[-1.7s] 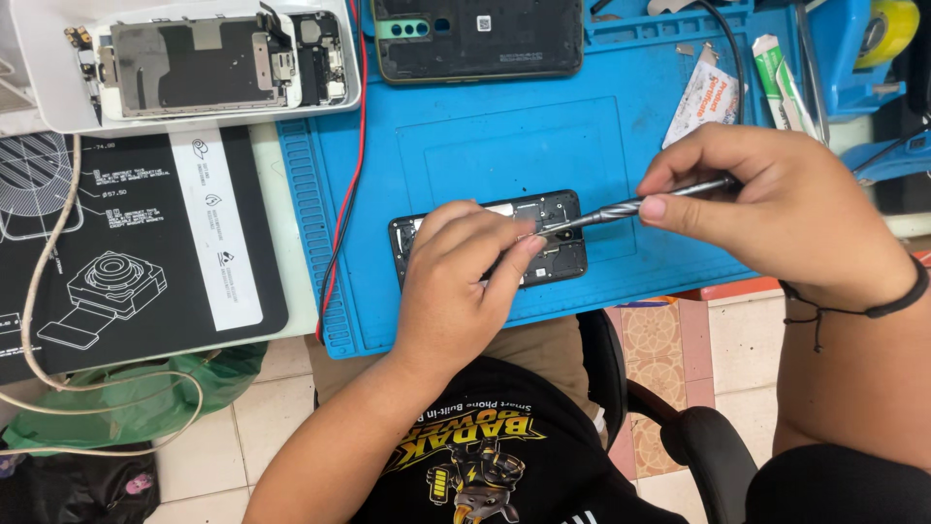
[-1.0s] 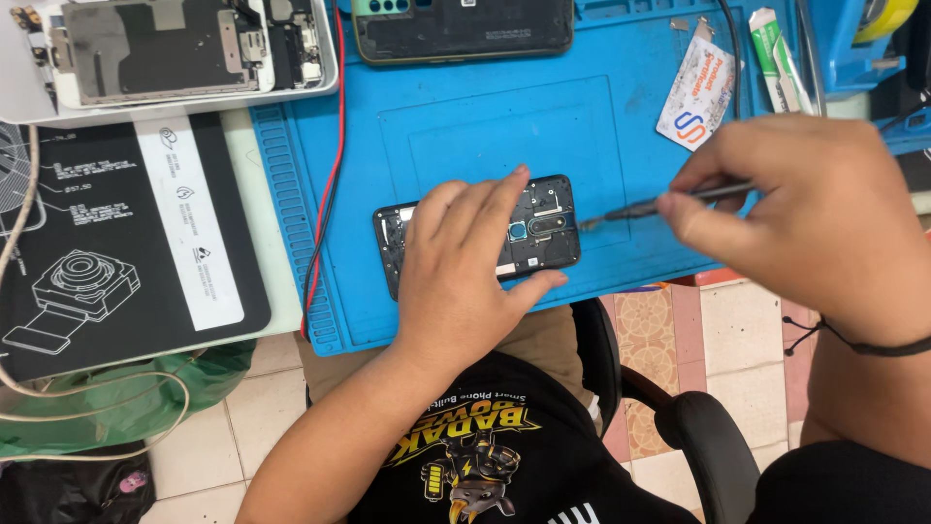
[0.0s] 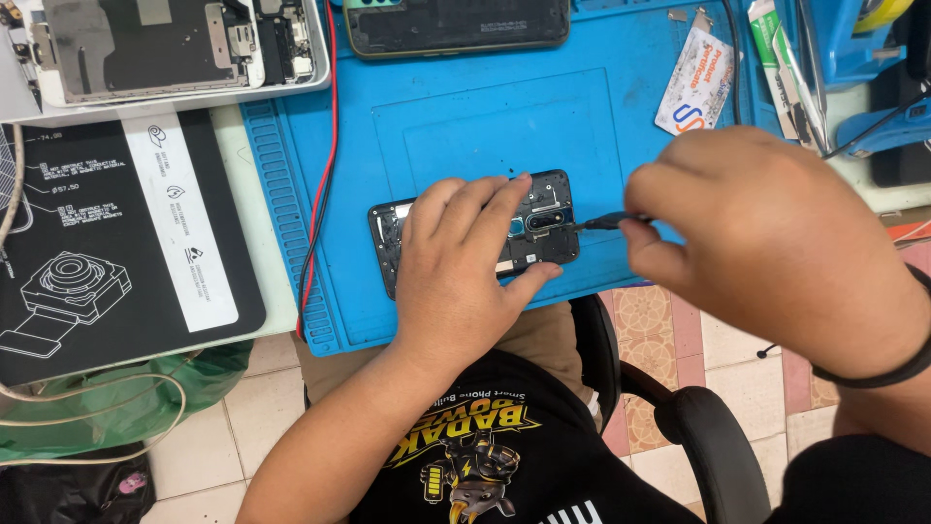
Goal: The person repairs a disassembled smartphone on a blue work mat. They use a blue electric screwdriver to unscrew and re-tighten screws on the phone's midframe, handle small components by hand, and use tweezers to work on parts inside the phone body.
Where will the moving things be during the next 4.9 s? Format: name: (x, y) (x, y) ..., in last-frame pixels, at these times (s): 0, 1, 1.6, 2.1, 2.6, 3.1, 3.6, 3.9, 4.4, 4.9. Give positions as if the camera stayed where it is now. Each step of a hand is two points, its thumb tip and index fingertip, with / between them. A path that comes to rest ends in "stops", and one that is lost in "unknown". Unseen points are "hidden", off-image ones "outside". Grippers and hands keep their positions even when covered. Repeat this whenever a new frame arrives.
metal precision screwdriver: (634, 218) (606, 218) (648, 219) (664, 246) (652, 243) (608, 248) (631, 244) (612, 248) (643, 217) (632, 228)
left hand: (552, 276)/(525, 183) (549, 276)/(528, 208) (539, 253)/(529, 238) (552, 273)/(533, 193) (544, 275)/(531, 189) (549, 275)/(533, 190) (549, 275)/(534, 187) (546, 274)/(534, 197) (533, 250)/(523, 235) (535, 257)/(523, 233)
right hand: (630, 231)/(650, 213) (646, 221)/(659, 191) (655, 225)/(666, 203) (659, 249)/(684, 231) (648, 246)/(679, 237) (650, 282)/(650, 237) (641, 282)/(640, 227) (646, 264)/(677, 248) (655, 231)/(667, 199) (637, 231)/(655, 207)

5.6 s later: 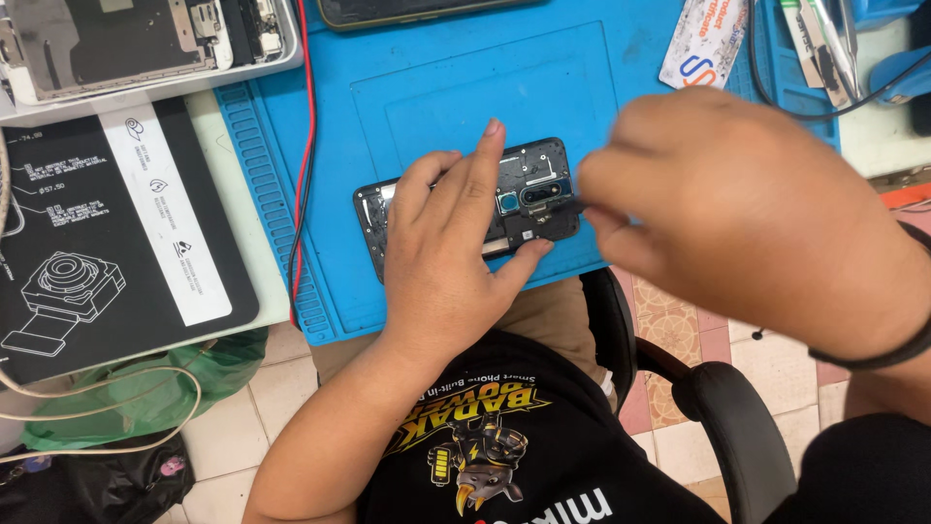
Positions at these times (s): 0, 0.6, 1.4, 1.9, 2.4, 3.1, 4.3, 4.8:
metal precision screwdriver: (572, 204) (535, 190) (552, 175) (611, 177) (613, 192) hidden hidden (596, 195)
black smartphone with exposed midframe: (467, 210) (463, 207) (452, 189) stops
left hand: (541, 248)/(494, 124) (542, 255)/(512, 114) (494, 234)/(456, 180) (506, 242)/(492, 221) (518, 251)/(483, 174) (506, 253)/(475, 163) (492, 238)/(482, 192) (517, 249)/(499, 210)
right hand: (603, 227)/(603, 198) (582, 197)/(551, 162) (592, 187)/(577, 164) (625, 181)/(633, 158) (612, 189)/(638, 169) (563, 216)/(631, 214) (590, 235)/(532, 186) (615, 215)/(611, 189)

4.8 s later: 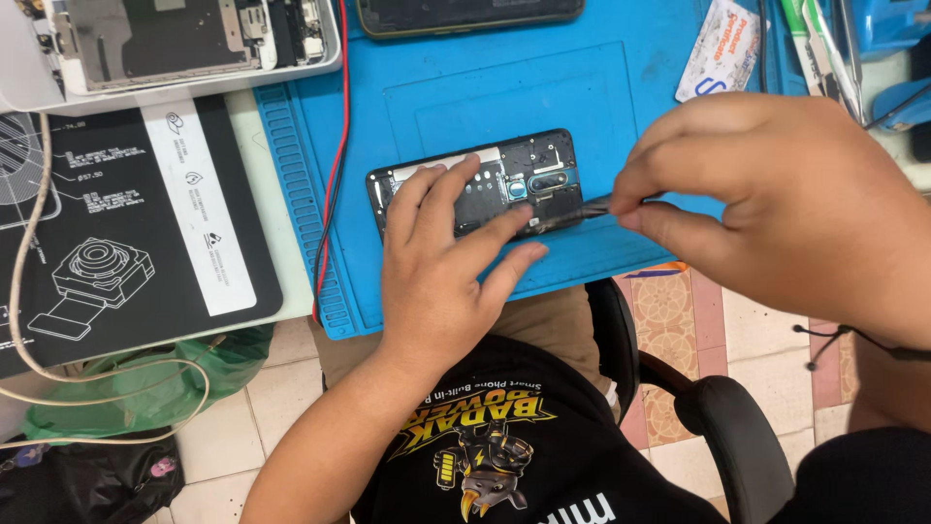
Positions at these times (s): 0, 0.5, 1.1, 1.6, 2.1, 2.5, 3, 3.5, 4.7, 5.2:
metal precision screwdriver: (618, 204) (606, 212) hidden hidden (525, 213) (600, 180) (580, 191) (579, 140) (517, 157) (520, 160)
left hand: (536, 255)/(521, 215) (532, 252)/(519, 205) (519, 244)/(490, 158) (522, 245)/(502, 188) (526, 250)/(508, 201) (524, 242)/(506, 205) (515, 229)/(502, 191) (531, 245)/(482, 161) (539, 250)/(511, 203) (538, 250)/(510, 203)
right hand: (636, 223)/(634, 198) (610, 231)/(619, 206) (593, 234)/(605, 219) (611, 234)/(565, 198) (583, 248)/(548, 218) (618, 202)/(610, 162) (610, 212)/(600, 178) (586, 158)/(583, 125) (568, 151)/(542, 130) (574, 165)/(551, 122)

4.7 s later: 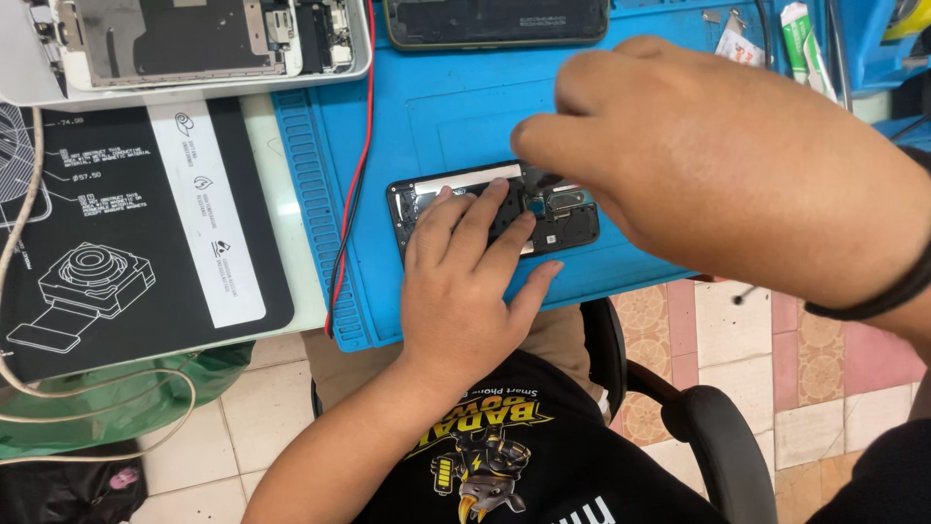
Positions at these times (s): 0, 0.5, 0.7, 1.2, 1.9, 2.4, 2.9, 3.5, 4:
metal precision screwdriver: (547, 180) (547, 182) (571, 184) (626, 183) (601, 141) (605, 137) (628, 170) (641, 128) (590, 132)
left hand: (552, 267)/(526, 219) (551, 267)/(525, 219) (530, 243)/(519, 211) (517, 239)/(508, 221) (555, 262)/(520, 213) (549, 254)/(519, 214) (513, 230)/(499, 218) (552, 260)/(531, 221) (516, 276)/(488, 219)
right hand: (598, 177)/(574, 156) (601, 190)/(581, 147) (599, 182)/(593, 171) (637, 204)/(646, 173) (609, 152)/(618, 130) (613, 147)/(626, 121) (635, 182)/(646, 156) (644, 130)/(661, 105) (613, 125)/(613, 87)

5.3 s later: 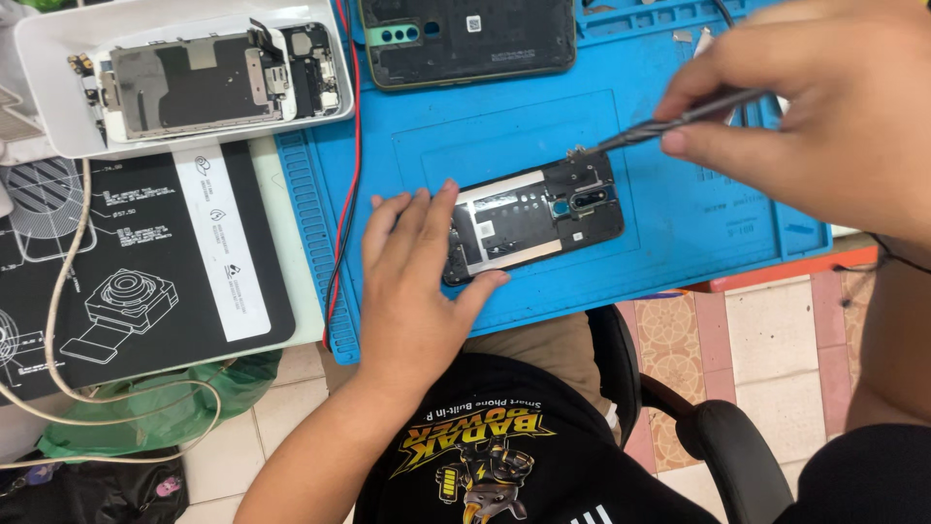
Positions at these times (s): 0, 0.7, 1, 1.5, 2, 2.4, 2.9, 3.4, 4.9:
metal precision screwdriver: (672, 124) (659, 131) (656, 130) (616, 139) (652, 124) (696, 123) (688, 132) stops
left hand: (500, 279)/(447, 186) (499, 275)/(440, 195) (499, 275)/(440, 194) (499, 275)/(440, 194) (504, 278)/(442, 192) (557, 162)/(597, 94) (572, 166)/(594, 135) (562, 152)/(585, 121) (555, 166)/(580, 134)
right hand: (674, 138)/(675, 100) (658, 134)/(684, 112) (656, 136)/(679, 113) (634, 146)/(636, 126) (662, 131)/(669, 116) (704, 120)/(722, 114) (698, 139)/(713, 141) (693, 144)/(711, 145) (694, 144)/(713, 137)

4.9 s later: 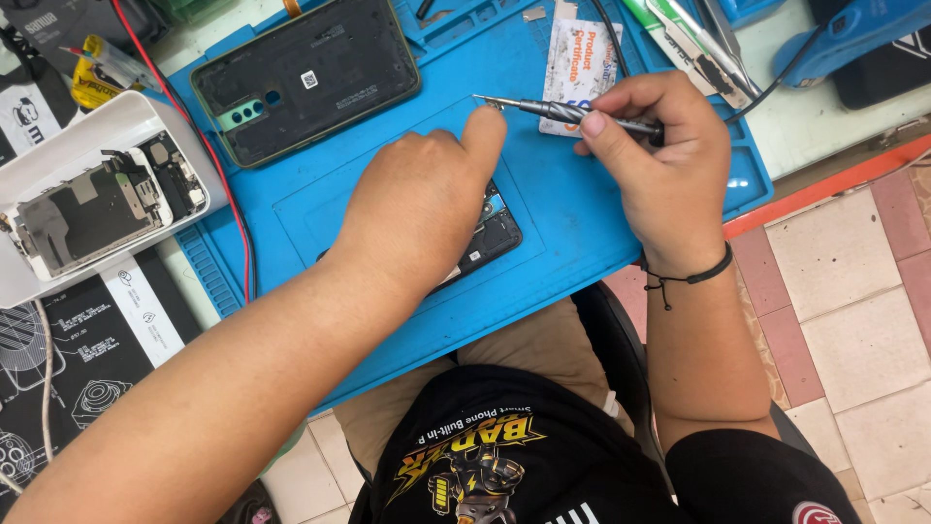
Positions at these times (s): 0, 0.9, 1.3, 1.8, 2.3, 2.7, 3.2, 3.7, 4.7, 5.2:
metal precision screwdriver: (569, 114) (563, 125) (553, 166) (490, 173) (479, 175) (552, 134) (524, 174) stops
left hand: (456, 180)/(466, 143) (456, 215)/(442, 179) (459, 205)/(450, 169) (466, 206)/(457, 173) (468, 205)/(461, 172) (421, 175)/(428, 176) (405, 331)/(403, 314) (433, 383)/(422, 374) (394, 402)/(260, 326) (369, 418)/(360, 402)
right hand: (588, 119)/(608, 106) (582, 130)/(603, 119) (573, 171)/(585, 156) (505, 167)/(520, 159) (496, 164)/(507, 157) (570, 145)/(581, 137) (498, 362)/(475, 302) (458, 429)/(439, 370) (478, 450)/(410, 386) (441, 479)/(401, 414)

